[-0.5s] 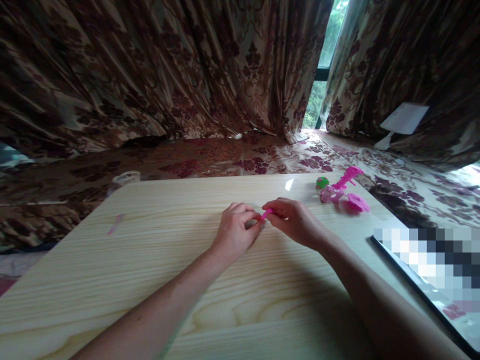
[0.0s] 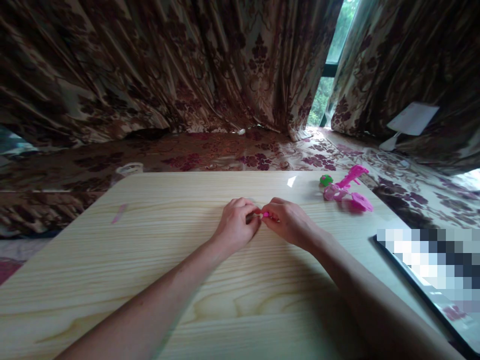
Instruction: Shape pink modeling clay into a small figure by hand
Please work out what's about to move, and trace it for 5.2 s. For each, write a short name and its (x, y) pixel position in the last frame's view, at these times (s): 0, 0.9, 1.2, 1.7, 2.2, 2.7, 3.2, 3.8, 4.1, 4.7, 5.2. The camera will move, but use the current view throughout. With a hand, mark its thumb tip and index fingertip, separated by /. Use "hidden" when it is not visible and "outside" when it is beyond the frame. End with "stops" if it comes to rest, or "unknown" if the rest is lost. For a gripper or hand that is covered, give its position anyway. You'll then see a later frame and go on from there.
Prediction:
small pink clay piece: (265, 214) (266, 217) (269, 215) (269, 205) (266, 204) (266, 205) (265, 204) (261, 225) (261, 235) (261, 260) (261, 260)
thin pink clay strip: (277, 210) (277, 210) (277, 210) (277, 210) (277, 210) (277, 210) (277, 210) (277, 210) (277, 210) (277, 209) (277, 198)
left hand: (259, 218)/(262, 216) (259, 219)/(261, 218) (259, 219)/(262, 218) (264, 214)/(265, 206) (264, 210)/(267, 205) (265, 210)/(266, 208) (263, 208)/(266, 205) (210, 233)/(216, 217) (196, 267)/(204, 243) (262, 183)/(264, 181) (277, 201)/(277, 199)
right hand: (268, 217)/(266, 220) (268, 219)/(263, 221) (269, 216)/(266, 218) (269, 204)/(268, 202) (269, 205)/(265, 205) (270, 208)/(266, 205) (270, 207)/(266, 202) (253, 226)/(248, 199) (245, 256)/(242, 221) (281, 209)/(279, 208) (280, 201)/(277, 202)

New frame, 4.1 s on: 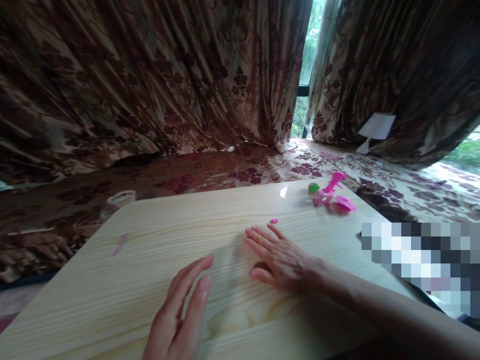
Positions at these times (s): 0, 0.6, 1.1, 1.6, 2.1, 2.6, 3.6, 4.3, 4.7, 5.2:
small pink clay piece: (262, 244) (264, 268) stops
thin pink clay strip: (274, 221) (274, 219) (273, 209) (271, 220) hidden hidden outside outside outside hidden
left hand: (210, 281)/(213, 259) (258, 198)/(260, 195) (273, 212)/(273, 209) (272, 215)/(274, 207) (228, 254)/(277, 224) unknown
right hand: (251, 265)/(244, 234) (277, 218)/(275, 217) (275, 211)/(273, 212) (279, 201)/(270, 194) (237, 293)/(244, 225) unknown

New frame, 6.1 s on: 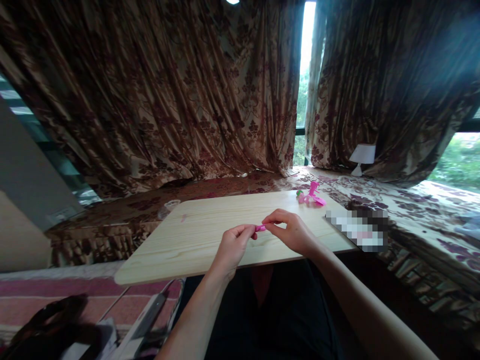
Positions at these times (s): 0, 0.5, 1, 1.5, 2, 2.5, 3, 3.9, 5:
small pink clay piece: hidden hidden hidden (262, 230) (262, 230) (261, 223) (251, 227) (254, 230) (254, 230)
thin pink clay strip: (260, 228) (261, 226) (263, 227) (264, 219) (286, 211) (285, 218) (275, 224) (270, 228) (267, 231)
left hand: (256, 227)/(260, 235) (257, 226)/(258, 235) (261, 229)/(263, 228) (261, 225)/(265, 225) (262, 221)/(262, 221) (264, 224)/(264, 221) (253, 234)/(253, 225) (255, 237)/(256, 227) (258, 240)/(259, 225)
right hand: (268, 225)/(263, 226) (268, 227)/(262, 225) (268, 224)/(263, 227) (273, 219)/(267, 215) (289, 210)/(285, 211) (284, 219)/(283, 219) (270, 227)/(266, 224) (268, 232)/(260, 229) (262, 233)/(255, 232)

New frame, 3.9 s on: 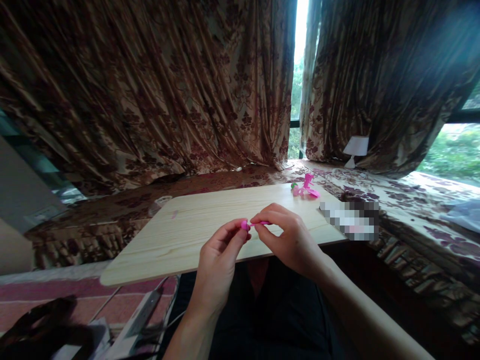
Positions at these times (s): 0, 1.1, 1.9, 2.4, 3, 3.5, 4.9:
thin pink clay strip: (262, 222) (259, 225) (247, 229) (249, 230) (248, 228) stops
right hand: (260, 226)/(251, 224) (253, 228)/(246, 227) (253, 232)/(247, 231) (255, 235)/(248, 232) (253, 234)/(246, 231) (247, 232)/(248, 228) (251, 236)/(248, 229)

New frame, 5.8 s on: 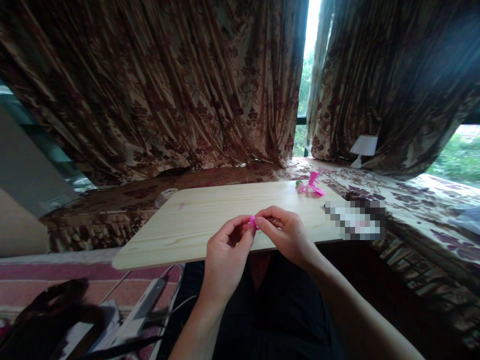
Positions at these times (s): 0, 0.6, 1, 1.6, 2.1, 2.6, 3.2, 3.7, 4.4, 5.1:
small pink clay piece: (251, 221) (251, 221) (252, 223) (252, 229) (252, 228) (256, 229) (254, 226) (256, 231) (255, 223) (256, 224)
thin pink clay strip: (254, 221) (257, 221) (257, 223) (256, 229) (256, 228) (259, 233) (257, 231) (257, 230) (258, 222) (257, 223)
right hand: (258, 220)/(254, 222) (257, 229)/(254, 228) (256, 229)/(254, 232) (257, 237)/(249, 221) (258, 234)/(253, 220) (262, 225)/(258, 233) (259, 226)/(260, 231) (260, 228)/(254, 224) (260, 222)/(256, 222) (260, 224)/(255, 222)

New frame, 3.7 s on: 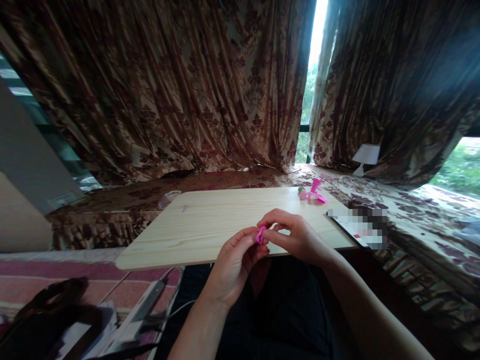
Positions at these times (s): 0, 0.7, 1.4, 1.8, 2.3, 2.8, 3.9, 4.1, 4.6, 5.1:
small pink clay piece: (260, 236) (259, 228) (261, 229) (258, 232) (273, 219) (308, 199) (306, 207) stops
thin pink clay strip: (263, 235) (263, 227) (263, 228) (261, 232) (276, 219) (309, 199) (307, 208) stops
large flattened pink clay lump: (321, 199) (321, 199) (321, 199) (321, 199) (321, 199) hidden (322, 191) (315, 180) (267, 176) (258, 182)
left hand: (257, 234)/(263, 231) (261, 237)/(262, 227) (258, 235)/(260, 228) (262, 238)/(262, 235) (276, 226)/(277, 222) (300, 176)/(300, 176) (308, 182)/(310, 183) (305, 184)/(307, 178) (267, 184)/(266, 180) (259, 188)/(259, 186)
right hand: (266, 233)/(259, 228) (266, 227)/(261, 227) (265, 229)/(260, 227) (264, 231)/(261, 231) (280, 217)/(275, 217) (312, 192)/(312, 196) (319, 196)/(316, 190) (314, 183)/(311, 182) (270, 182)/(265, 179) (263, 185)/(259, 182)

